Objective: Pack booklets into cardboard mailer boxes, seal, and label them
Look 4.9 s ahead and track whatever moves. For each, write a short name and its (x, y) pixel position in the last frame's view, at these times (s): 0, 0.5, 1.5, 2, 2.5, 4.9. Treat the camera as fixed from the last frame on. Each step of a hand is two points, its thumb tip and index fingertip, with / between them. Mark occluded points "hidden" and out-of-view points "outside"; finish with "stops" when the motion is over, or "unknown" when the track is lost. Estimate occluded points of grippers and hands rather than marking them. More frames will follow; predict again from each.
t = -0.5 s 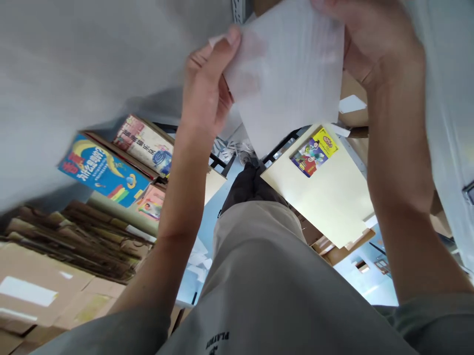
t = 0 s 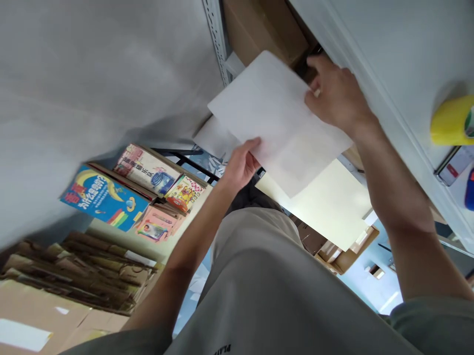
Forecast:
yellow and purple cartoon booklets: (302, 157) (302, 157) (302, 157) (302, 157) (302, 157) (331, 201)
white translucent foam wrapping sheet: (280, 123) (302, 172) (349, 219) (320, 200) (319, 199) (313, 191)
left hand: (260, 136)/(259, 140) (280, 173)/(279, 174) (301, 180)/(301, 183) (286, 189)/(289, 191) (287, 191)/(288, 193) (332, 199)/(326, 200)

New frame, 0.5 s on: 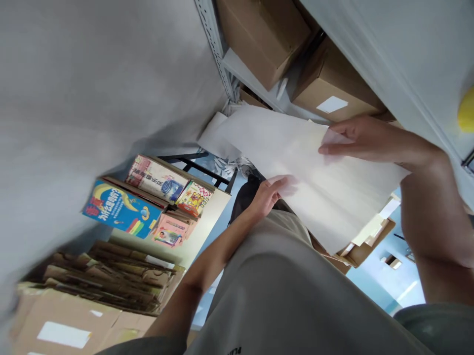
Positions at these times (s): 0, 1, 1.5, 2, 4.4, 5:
yellow and purple cartoon booklets: (310, 153) (310, 153) (310, 153) (310, 153) (341, 195) (337, 194)
white translucent foam wrapping sheet: (311, 173) (362, 215) (330, 195) (329, 195) (322, 187) (317, 186)
left hand: (288, 175)/(287, 176) (310, 177)/(310, 181) (294, 187)/(297, 188) (296, 188)/(296, 190) (343, 193)/(337, 195) (344, 193)/(336, 191)

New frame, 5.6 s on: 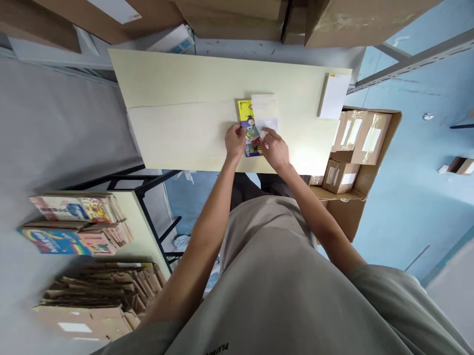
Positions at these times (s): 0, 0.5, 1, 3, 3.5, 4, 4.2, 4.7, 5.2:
yellow and purple cartoon booklets: (256, 125) (257, 123) (258, 126) (221, 126) (221, 130) (224, 128) (225, 123) (229, 129) (227, 128)
white translucent foam wrapping sheet: (207, 132) (205, 133) (204, 132) (221, 126) (220, 130) (220, 128) (223, 124) (227, 129) (224, 128)
left hand: (245, 124)/(245, 127) (255, 126)/(242, 118) (254, 129)/(248, 125) (230, 146)/(237, 148) (218, 144)/(223, 154) (211, 133)/(211, 127) (214, 130)/(212, 123) (220, 139)/(217, 126) (310, 59)/(333, 30)
right hand: (261, 138)/(259, 141) (262, 145)/(257, 143) (266, 113)/(274, 119) (220, 106)/(217, 103) (220, 101)/(224, 98) (233, 125)/(238, 124) (236, 123)/(244, 120) (248, 133)/(249, 128) (344, 35)/(349, 29)

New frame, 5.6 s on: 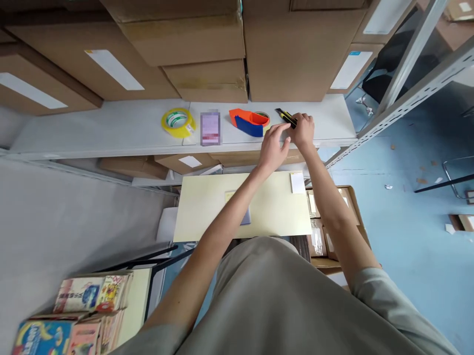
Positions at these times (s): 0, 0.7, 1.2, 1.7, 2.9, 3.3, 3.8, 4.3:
black and yellow utility knife: (288, 118) (264, 200) (235, 210) (228, 203) (227, 203) (228, 206) (227, 211) (229, 218)
left hand: (286, 137)/(292, 125) (230, 214)/(227, 206) (230, 210)/(226, 202) (224, 205)/(226, 197) stops
right hand: (286, 121)/(289, 118) (264, 205)/(267, 199) (233, 218)/(236, 208) (225, 207)/(228, 199) (227, 207)/(228, 195) (225, 211)/(228, 199) (225, 215)/(229, 203) (228, 222)/(230, 210)

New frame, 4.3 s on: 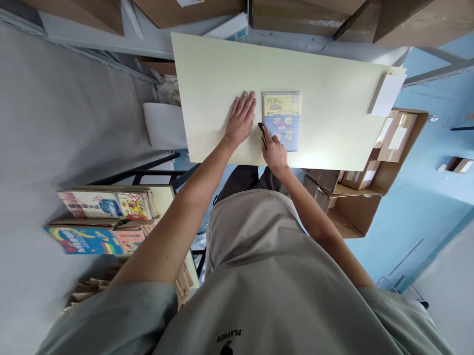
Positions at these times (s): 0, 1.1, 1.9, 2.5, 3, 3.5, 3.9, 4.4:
yellow and purple cartoon booklets: (282, 121) (282, 121) (282, 121) (278, 122) (285, 123) (287, 126) (308, 84) (317, 81)
white translucent foam wrapping sheet: (282, 121) (282, 121) (282, 121) (279, 122) (285, 123) (288, 126) (309, 84) (314, 81)
black and yellow utility knife: (264, 137) (284, 160) outside outside stops
left hand: (258, 113)/(261, 99) (258, 111)/(253, 97) outside (274, 136)/(260, 119) (286, 137)/(277, 120) unknown
right hand: (264, 143)/(265, 124) (287, 168)/(285, 148) unknown

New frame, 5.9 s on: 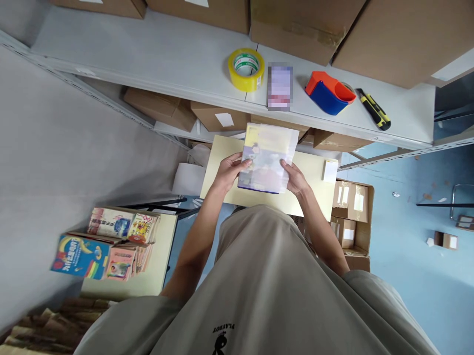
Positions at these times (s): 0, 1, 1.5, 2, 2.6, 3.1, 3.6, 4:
yellow and purple cartoon booklets: (266, 159) (260, 171) (243, 165) (225, 159) stops
white translucent foam wrapping sheet: (269, 158) (257, 171) (241, 165) (225, 158) stops
left hand: (252, 161)/(251, 154) (249, 171)/(251, 168) (231, 164)/(235, 159) (218, 157)/(220, 156) (208, 162)/(210, 157) (197, 215)/(196, 209) (120, 335)/(116, 326) outside
right hand: (281, 161)/(273, 161) (271, 172)/(272, 164) (252, 166)/(254, 166) (234, 161)/(235, 164) (238, 166)/(243, 165) (215, 194)/(220, 188) (151, 283)/(162, 264) outside/(122, 335)

